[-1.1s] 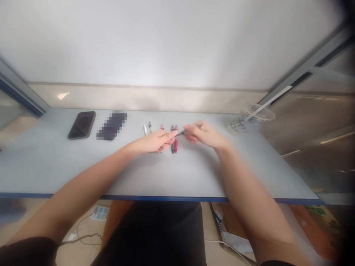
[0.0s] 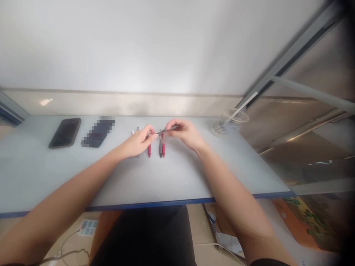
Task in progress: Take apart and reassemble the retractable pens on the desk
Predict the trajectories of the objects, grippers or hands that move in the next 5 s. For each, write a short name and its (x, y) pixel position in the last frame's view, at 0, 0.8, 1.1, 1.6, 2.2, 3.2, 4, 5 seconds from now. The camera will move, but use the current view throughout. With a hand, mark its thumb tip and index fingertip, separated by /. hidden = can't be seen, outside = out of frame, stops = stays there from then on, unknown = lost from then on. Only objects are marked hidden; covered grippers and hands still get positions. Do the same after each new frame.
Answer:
grey retractable pen: (159, 133) (160, 130) (159, 128) (160, 125) (156, 131) (155, 131) (155, 133) (162, 141)
left hand: (157, 134)/(153, 139) (154, 136)/(153, 140) (152, 133)/(153, 138) (150, 131)/(153, 136) (152, 132)/(150, 140) (153, 134)/(153, 139) (153, 134)/(150, 142) (153, 138)/(152, 138)
right hand: (165, 133)/(168, 130) (172, 118)/(174, 116) (174, 117)/(176, 115) (176, 116)/(179, 112) (166, 126)/(168, 122) (158, 132)/(164, 137) (162, 126)/(174, 139) (160, 125)/(161, 124)

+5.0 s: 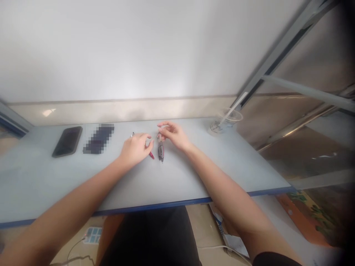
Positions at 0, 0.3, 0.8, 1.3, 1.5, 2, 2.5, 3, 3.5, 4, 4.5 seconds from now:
grey retractable pen: (160, 144) (160, 144) (155, 139) (155, 138) (154, 139) (156, 144) (159, 142) (156, 150) (159, 142) (160, 143) (160, 147)
red retractable pen: (150, 153) (148, 147) (143, 150) (141, 148) (142, 148) (143, 147) (142, 146) (143, 147) (139, 143) (138, 139) (141, 138)
left hand: (151, 141)/(150, 141) (155, 147)/(150, 150) (145, 151)/(143, 153) (146, 151)/(140, 154) (148, 151)/(137, 153) (144, 149)/(139, 153) (142, 150)/(137, 156) (141, 150)/(137, 155) (139, 146)/(137, 152) (141, 143)/(137, 149) (144, 136)/(142, 146)
right hand: (157, 129)/(158, 128) (155, 128)/(157, 126) (152, 123)/(155, 123) (152, 123)/(155, 123) (152, 124)/(154, 124) (152, 129)/(154, 127) (156, 125)/(158, 125) (155, 133)/(156, 135) (159, 122)/(159, 121) (153, 122)/(156, 126) (151, 126)/(149, 124)

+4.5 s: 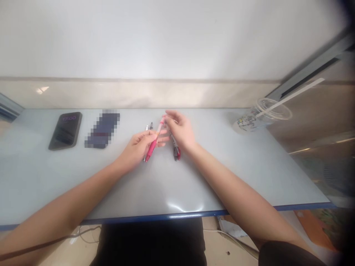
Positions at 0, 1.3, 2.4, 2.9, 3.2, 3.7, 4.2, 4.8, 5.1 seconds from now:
red retractable pen: (156, 138) (149, 135) (160, 133) (160, 136) (159, 137) (160, 135) (164, 129) (164, 127) (160, 131)
left hand: (159, 134)/(155, 147) (153, 138)/(151, 137) (149, 138)/(150, 135) (149, 136)/(149, 146) (148, 136)/(150, 141) (148, 135)/(145, 145) (150, 135)/(151, 147) (149, 133)/(143, 147) (149, 132)/(148, 147)
right hand: (165, 119)/(162, 115) (167, 125)/(169, 125) (170, 125)/(189, 141) (170, 138)/(170, 144) (170, 135)/(172, 139) (168, 134)/(171, 138) (177, 121)/(178, 119) (181, 115)/(182, 117) (169, 128)/(169, 129)

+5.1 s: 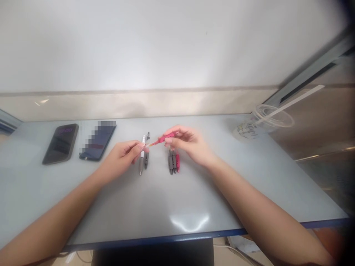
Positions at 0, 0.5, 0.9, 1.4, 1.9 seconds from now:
left hand: (143, 144)/(143, 158) (146, 145)/(144, 141) (146, 147)/(142, 143) (146, 148)/(143, 144) (140, 137)/(139, 137)
right hand: (164, 140)/(165, 139) (164, 139)/(168, 149) (165, 140)/(169, 144) (165, 144)/(168, 148) (157, 156)/(163, 156)

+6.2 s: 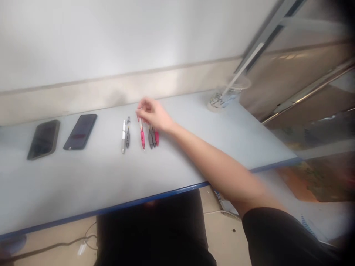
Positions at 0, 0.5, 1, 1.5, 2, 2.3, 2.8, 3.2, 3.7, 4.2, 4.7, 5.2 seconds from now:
grey retractable pen: (128, 132) (128, 132) (129, 128) (124, 124) (119, 117) (124, 124) (126, 125) (125, 124) (126, 122) (125, 120) (129, 124) (133, 117)
right hand: (137, 111)/(140, 109) (138, 112)/(143, 111) (137, 113)/(140, 107) (141, 115)/(141, 118) (126, 115)/(147, 126) (127, 117)/(150, 128) (129, 125)/(139, 122) (131, 122)/(143, 125) (135, 116)/(141, 110) (137, 107)/(143, 100) (134, 109)/(144, 115) (143, 103)/(145, 101)

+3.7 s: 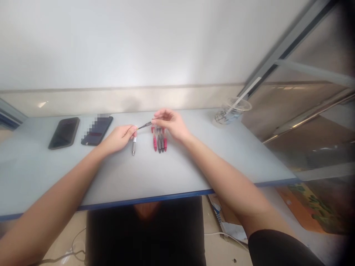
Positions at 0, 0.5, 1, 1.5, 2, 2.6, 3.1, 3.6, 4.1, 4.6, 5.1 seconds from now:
grey retractable pen: (141, 127) (141, 125) (143, 128) (147, 124) (145, 125) (146, 124) (143, 127) (142, 126) (143, 129) (145, 129) (147, 132)
left hand: (137, 127)/(134, 139) (139, 124)/(140, 137) (142, 133)/(141, 138) (140, 132)/(139, 134) (140, 131)/(137, 138) (139, 130)/(133, 140) (140, 129)/(140, 138) (140, 129)/(141, 130) (141, 130)/(142, 133) (142, 132)/(142, 136) (144, 135)/(142, 143)
right hand: (151, 122)/(156, 118) (154, 115)/(159, 110) (151, 117)/(158, 122) (159, 112)/(159, 111) (156, 114)/(157, 113) (162, 110)/(163, 109) (153, 120)/(153, 118) (153, 122)/(155, 122) (151, 126)/(157, 129) (151, 126)/(157, 132) (151, 128)/(157, 135)

